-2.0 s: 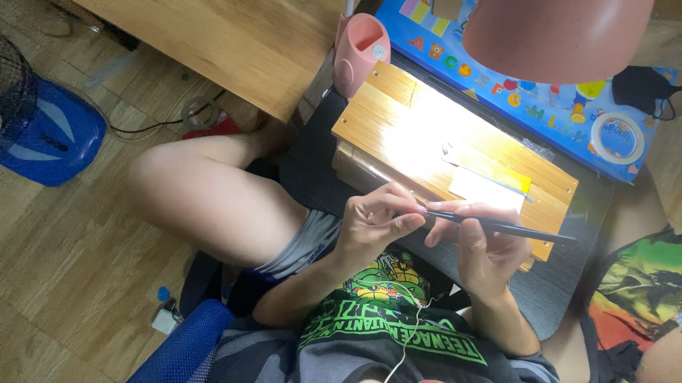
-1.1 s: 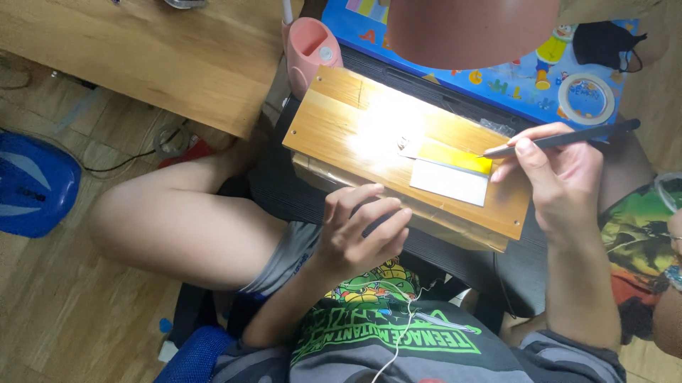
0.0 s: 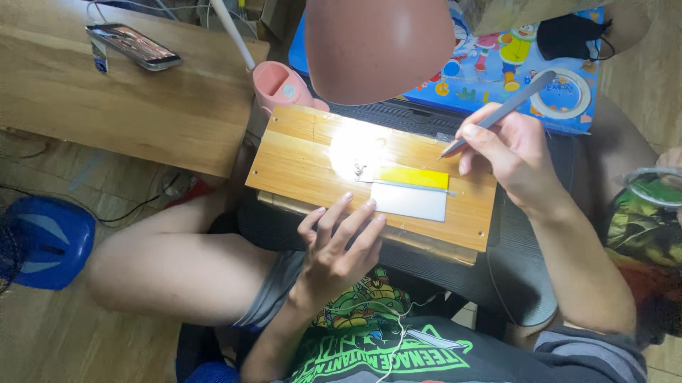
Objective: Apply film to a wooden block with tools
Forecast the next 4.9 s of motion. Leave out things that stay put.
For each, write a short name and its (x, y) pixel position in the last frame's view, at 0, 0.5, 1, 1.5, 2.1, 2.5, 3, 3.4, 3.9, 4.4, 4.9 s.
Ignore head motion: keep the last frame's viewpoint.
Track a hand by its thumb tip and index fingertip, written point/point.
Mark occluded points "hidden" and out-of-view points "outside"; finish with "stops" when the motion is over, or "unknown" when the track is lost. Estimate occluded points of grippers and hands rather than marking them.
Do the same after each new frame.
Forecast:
dark gray tweezers: (498, 114) (430, 101) (427, 104) (425, 103) (457, 145) (442, 151) stops
right hand: (464, 127)/(460, 137) (409, 118)/(399, 130) (406, 120)/(394, 133) (405, 118)/(394, 136) (428, 158)/(426, 167) (412, 165)/(412, 175) stops

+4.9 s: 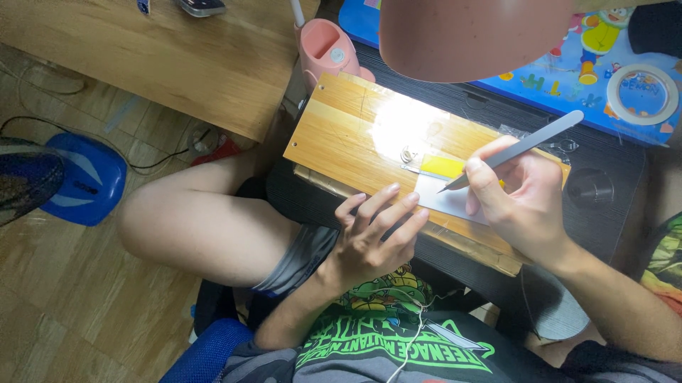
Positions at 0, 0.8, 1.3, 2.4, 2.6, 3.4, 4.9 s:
dark gray tweezers: (510, 152) (508, 161) (505, 161) (497, 163) (497, 163) (497, 164) (516, 164)
right hand: (470, 160)/(468, 175) (470, 172)/(469, 185) (468, 176)/(468, 189) (465, 177)/(463, 187) (464, 177)/(462, 186) (464, 180)/(461, 188) (482, 175)/(476, 185)

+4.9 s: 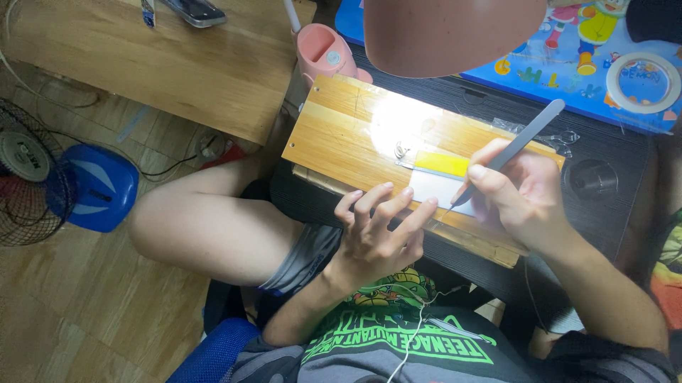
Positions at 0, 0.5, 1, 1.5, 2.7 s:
dark gray tweezers: (506, 155) (519, 148) stops
right hand: (473, 167)/(468, 178) (486, 159)/(479, 166) stops

